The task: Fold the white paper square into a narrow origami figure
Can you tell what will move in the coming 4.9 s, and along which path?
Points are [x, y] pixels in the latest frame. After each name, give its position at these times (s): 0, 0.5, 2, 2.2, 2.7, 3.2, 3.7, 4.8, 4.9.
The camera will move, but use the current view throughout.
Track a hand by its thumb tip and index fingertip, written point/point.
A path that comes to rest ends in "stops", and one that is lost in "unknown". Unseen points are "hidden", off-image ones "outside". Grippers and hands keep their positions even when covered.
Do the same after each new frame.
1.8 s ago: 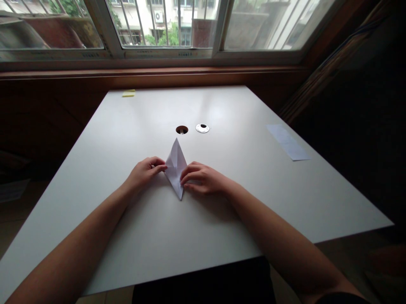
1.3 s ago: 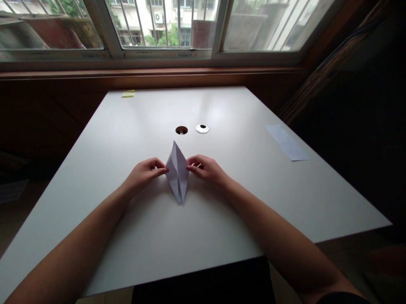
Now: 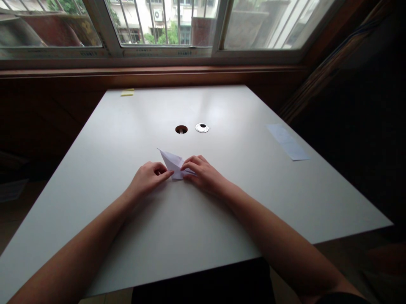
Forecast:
left hand: [173, 173]/[167, 175] [163, 164]/[161, 166] [168, 175]/[178, 173] [170, 176]/[179, 173] [168, 177]/[176, 176] [171, 178]/[179, 176] [172, 174]/[178, 171] [157, 170]/[165, 167] [157, 170]/[165, 167]
right hand: [185, 177]/[182, 172] [189, 175]/[182, 176] [184, 176]/[181, 175] [184, 178]/[179, 175] [184, 179]/[181, 177] [182, 180]/[180, 175] [183, 173]/[181, 172] [189, 170]/[187, 172] [189, 170]/[188, 171]

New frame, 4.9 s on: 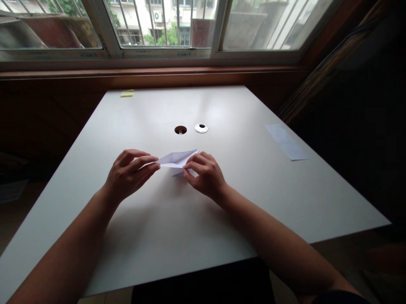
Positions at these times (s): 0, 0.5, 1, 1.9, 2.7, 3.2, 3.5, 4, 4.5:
folded white origami paper: [177, 162] [177, 161] [177, 162] [176, 162] [177, 162] [178, 165] [179, 169] [181, 173] [181, 172]
left hand: [155, 170]/[162, 166] [155, 168]/[156, 159] [158, 168]/[157, 165] [155, 170]/[152, 156] [155, 169]/[158, 166] [158, 177]/[164, 175] [164, 183]/[171, 185] [161, 178]/[175, 173] [164, 183]/[177, 180]
right hand: [187, 170]/[185, 171] [188, 168]/[187, 170] [188, 168]/[187, 170] [187, 169]/[186, 171] [187, 170]/[186, 171] [188, 172]/[186, 173] [184, 170]/[182, 154] [187, 173]/[178, 164] [186, 173]/[182, 162]

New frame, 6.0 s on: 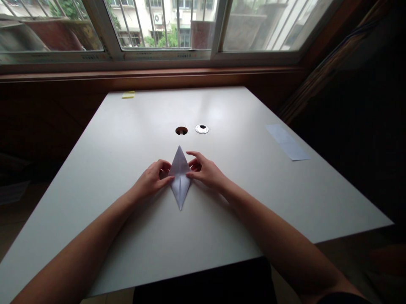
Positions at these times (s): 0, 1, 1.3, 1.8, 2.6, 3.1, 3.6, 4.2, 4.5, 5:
folded white origami paper: [180, 176] [172, 175] [170, 173] [164, 168] [151, 162] [153, 163] [153, 164] [163, 161] [168, 160] [171, 159]
left hand: [173, 177]/[170, 169] [173, 172]/[174, 170] [173, 171]/[173, 167] [165, 163]/[166, 161] [154, 155]/[151, 154] [155, 157]/[154, 156] [155, 156]/[155, 156] [147, 152]/[150, 157] [145, 152]/[151, 152] [144, 151]/[152, 151]
right hand: [188, 176]/[186, 154] [182, 169]/[184, 168] [181, 168]/[183, 172] [181, 172]/[181, 174] [180, 173]/[183, 178] [179, 173]/[179, 177] [179, 175]/[183, 180] [192, 165]/[193, 172] [197, 162]/[197, 167] [199, 160]/[199, 166]

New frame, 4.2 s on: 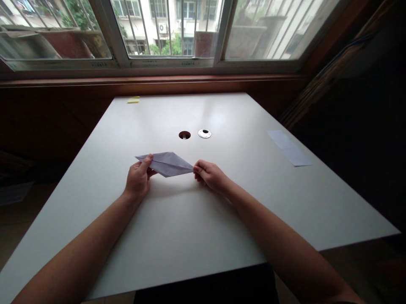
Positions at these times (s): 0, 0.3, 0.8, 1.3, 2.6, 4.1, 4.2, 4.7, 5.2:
folded white origami paper: [167, 164] [172, 163] [174, 162] [176, 161] [178, 166] [180, 168] [181, 170] [183, 178] [186, 180]
left hand: [152, 155]/[155, 160] [151, 155]/[155, 155] [149, 154]/[156, 154] [153, 156]/[155, 151] [164, 164]/[170, 163] [163, 163]/[163, 164] [165, 165]/[164, 163] [177, 188]/[177, 187] [180, 190]/[190, 179]
right hand: [195, 168]/[196, 175] [200, 165]/[199, 171] [202, 163]/[202, 169] [204, 162]/[202, 166] [195, 169]/[188, 166] [206, 158]/[205, 157] [205, 159]/[203, 158] [194, 175]/[190, 174] [194, 172]/[187, 170]

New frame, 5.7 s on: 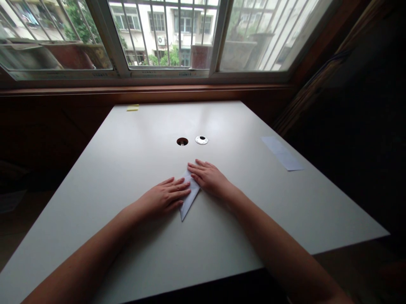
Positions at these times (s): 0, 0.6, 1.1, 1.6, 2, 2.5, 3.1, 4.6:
folded white origami paper: [190, 188] [191, 187] [192, 185] [190, 182] [188, 182] [189, 181] [181, 180] [181, 184]
left hand: [181, 203]/[193, 192] [184, 207]/[193, 190] [184, 208]/[193, 191] [184, 203]/[190, 186] [185, 200]/[190, 188] [185, 201]/[191, 189] [180, 192]/[183, 180] [180, 191]/[185, 180]
right hand: [193, 176]/[186, 169] [195, 177]/[191, 162] [194, 170]/[195, 153] [186, 161]/[191, 145] [181, 171]/[187, 151] [186, 157]/[190, 140] [188, 173]/[190, 152] [190, 191]/[183, 180]

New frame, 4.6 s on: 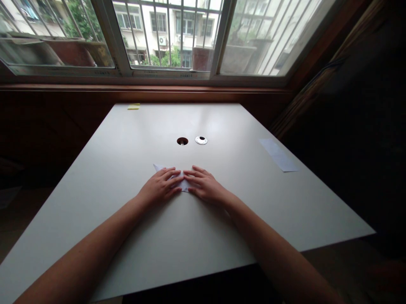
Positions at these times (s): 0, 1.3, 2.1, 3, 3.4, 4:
left hand: [180, 189]/[185, 178] [164, 184]/[181, 176] [174, 190]/[182, 175] [175, 184]/[173, 185] [177, 188]/[176, 186] [183, 195]/[184, 195]
right hand: [190, 189]/[183, 178] [199, 198]/[191, 194] [200, 204]/[190, 194] [201, 204]/[191, 195] [203, 196]/[191, 187] [201, 200]/[191, 195]

